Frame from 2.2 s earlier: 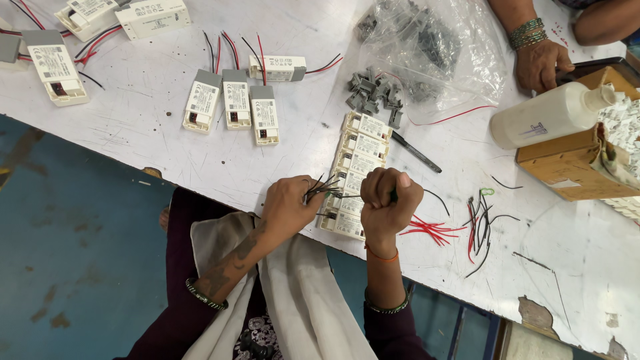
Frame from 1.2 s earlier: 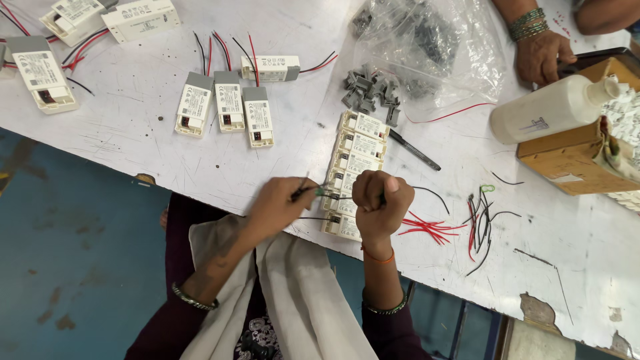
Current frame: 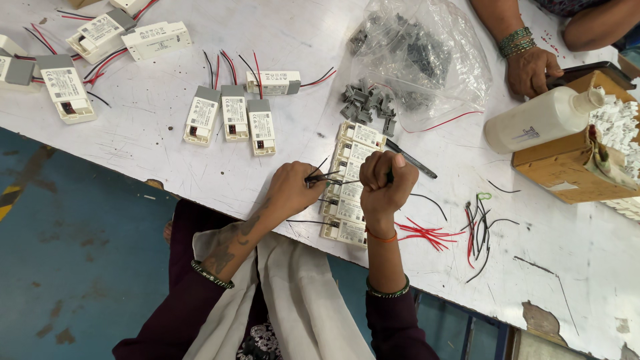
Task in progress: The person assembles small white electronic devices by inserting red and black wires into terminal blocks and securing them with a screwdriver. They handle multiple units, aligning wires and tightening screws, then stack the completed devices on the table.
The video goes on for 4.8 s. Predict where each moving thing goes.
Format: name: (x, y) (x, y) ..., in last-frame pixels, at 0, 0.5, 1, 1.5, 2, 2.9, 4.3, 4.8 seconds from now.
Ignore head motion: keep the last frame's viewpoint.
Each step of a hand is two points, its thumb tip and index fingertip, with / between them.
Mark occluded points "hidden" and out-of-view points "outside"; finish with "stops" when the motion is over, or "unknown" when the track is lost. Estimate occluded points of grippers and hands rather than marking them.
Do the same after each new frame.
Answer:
green-handled screwdriver: (380, 179) (373, 180) (376, 180) (369, 180) (365, 180) (386, 159) (375, 161) (373, 161)
bunch of black wires: (319, 177) (322, 176) (324, 175) (331, 182) (264, 152) (328, 151) (333, 161) (327, 161)
left hand: (324, 183)/(315, 186) (323, 180)/(313, 186) (322, 181)/(312, 187) (325, 186)/(320, 187) (276, 160)/(274, 156) (329, 158)/(327, 153) (331, 167)/(327, 167) (332, 165)/(327, 162)
right hand: (399, 157)/(388, 185) (392, 158)/(383, 187) (393, 158)/(385, 186) (381, 161)/(374, 189) (379, 161)/(376, 188) (406, 136)/(394, 165) (390, 141)/(383, 170) (388, 140)/(381, 169)

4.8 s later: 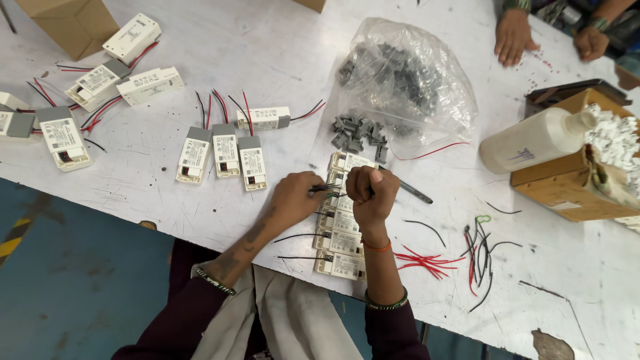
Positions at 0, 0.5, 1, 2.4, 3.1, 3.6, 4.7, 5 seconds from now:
green-handled screwdriver: (364, 191) (366, 189) (367, 190) (375, 182) (379, 167) (374, 167) (365, 169) (370, 163)
bunch of black wires: (322, 188) (320, 184) (323, 185) (302, 149) (321, 168) (322, 173) (315, 174) (287, 134)
left hand: (327, 193)/(323, 189) (324, 188)/(321, 183) (325, 191)/(321, 186) (301, 156)/(303, 140) (325, 170)/(328, 163) (325, 174)/(327, 171) (325, 175)/(329, 176) (290, 136)/(294, 134)
right hand: (377, 171)/(373, 198) (380, 167)/(374, 193) (379, 170)/(374, 197) (392, 164)/(382, 189) (396, 145)/(387, 171) (390, 144)/(381, 171) (376, 147)/(372, 174) (383, 140)/(378, 168)

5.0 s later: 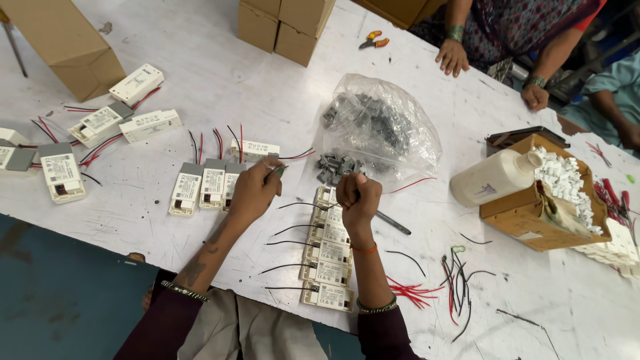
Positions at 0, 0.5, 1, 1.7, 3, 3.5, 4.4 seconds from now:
green-handled screwdriver: (352, 197) (356, 177) (352, 178) (349, 179) (370, 242) (448, 284) (434, 264)
bunch of black wires: (275, 170) (317, 182) (316, 186) (319, 188) hidden hidden hidden
bunch of red wires: (411, 292) (411, 292) (411, 292) (411, 292) (411, 292) (411, 292) (424, 247)
left hand: (278, 172)/(282, 170) (313, 184)/(313, 180) (312, 188)/(313, 185) (317, 191)/(317, 188) (311, 225)/(320, 207) (248, 214)/(257, 210) (291, 237)/(300, 227)
right hand: (363, 176)/(359, 201) (370, 154)/(364, 179) (365, 153)/(358, 179) (358, 157)/(354, 183) (364, 237)/(358, 225) (435, 281)/(439, 270) (424, 259)/(426, 257)

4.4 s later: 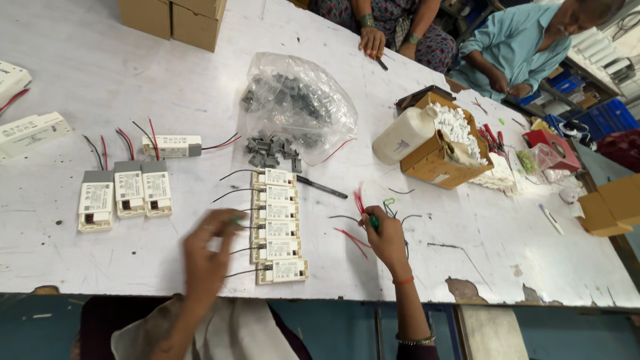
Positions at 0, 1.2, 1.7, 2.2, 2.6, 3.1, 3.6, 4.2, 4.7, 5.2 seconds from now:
green-handled screwdriver: (373, 220) (368, 217) (337, 232) (316, 216) (324, 203) stops
bunch of red wires: (361, 205) (317, 223) (306, 246) (151, 210) (149, 212) (151, 214) (153, 211) (152, 207) (152, 210) (154, 223)
left hand: (234, 226)/(241, 214) (320, 213)/(331, 218) (316, 234)/(327, 238) (166, 215)/(183, 213) (158, 216)/(172, 216) (158, 222)/(171, 217) (158, 215)/(170, 216) (157, 209)/(170, 210) stops
right hand: (364, 218)/(365, 216) (350, 202)/(349, 194) (314, 223)/(310, 210) (316, 218)/(309, 194) (284, 340)/(281, 337) (273, 277)/(284, 265) (267, 275)/(286, 254) (279, 284)/(316, 261) (282, 287)/(306, 265) (245, 260)/(251, 243)

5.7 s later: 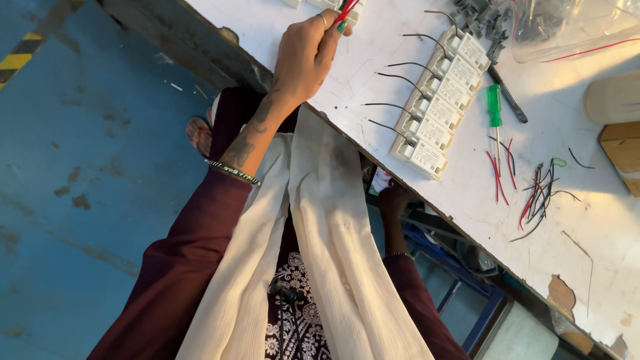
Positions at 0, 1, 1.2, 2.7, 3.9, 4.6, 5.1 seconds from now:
bunch of red wires: (346, 10) (335, 21) (337, 20) (339, 17) (336, 17) (339, 12) (339, 10)
right hand: (389, 178)/(391, 162) (383, 192)/(404, 174) (380, 197)/(396, 175) (383, 186)/(394, 168) (385, 192)/(402, 180) (384, 188)/(403, 180) (370, 175)/(398, 169)

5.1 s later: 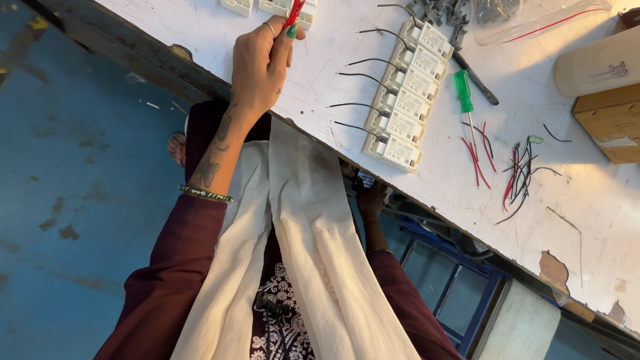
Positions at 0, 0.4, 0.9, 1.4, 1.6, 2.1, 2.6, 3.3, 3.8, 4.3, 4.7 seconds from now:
bunch of red wires: (294, 13) (294, 13) (293, 14) (294, 11) (295, 13) (291, 23) (287, 11) (259, 7) (262, 23) (268, 25) (263, 31)
left hand: (294, 25)/(302, 37) (292, 26)/(301, 37) (292, 26)/(302, 38) (291, 24)/(303, 34) (294, 25)/(304, 34) (292, 25)/(304, 33) (285, 22)/(296, 10) (267, 22)/(274, 31) (272, 34)/(277, 45) (279, 37)/(285, 49) (276, 43)/(281, 53)
right hand: (356, 172)/(383, 163) (352, 175)/(383, 165) (354, 176)/(387, 169) (348, 193)/(368, 183) (335, 199)/(343, 193) (332, 179)/(341, 167) (324, 193)/(326, 188) (339, 201)/(339, 196) (362, 219)/(364, 187) (341, 207)/(367, 176) (342, 217)/(346, 209)

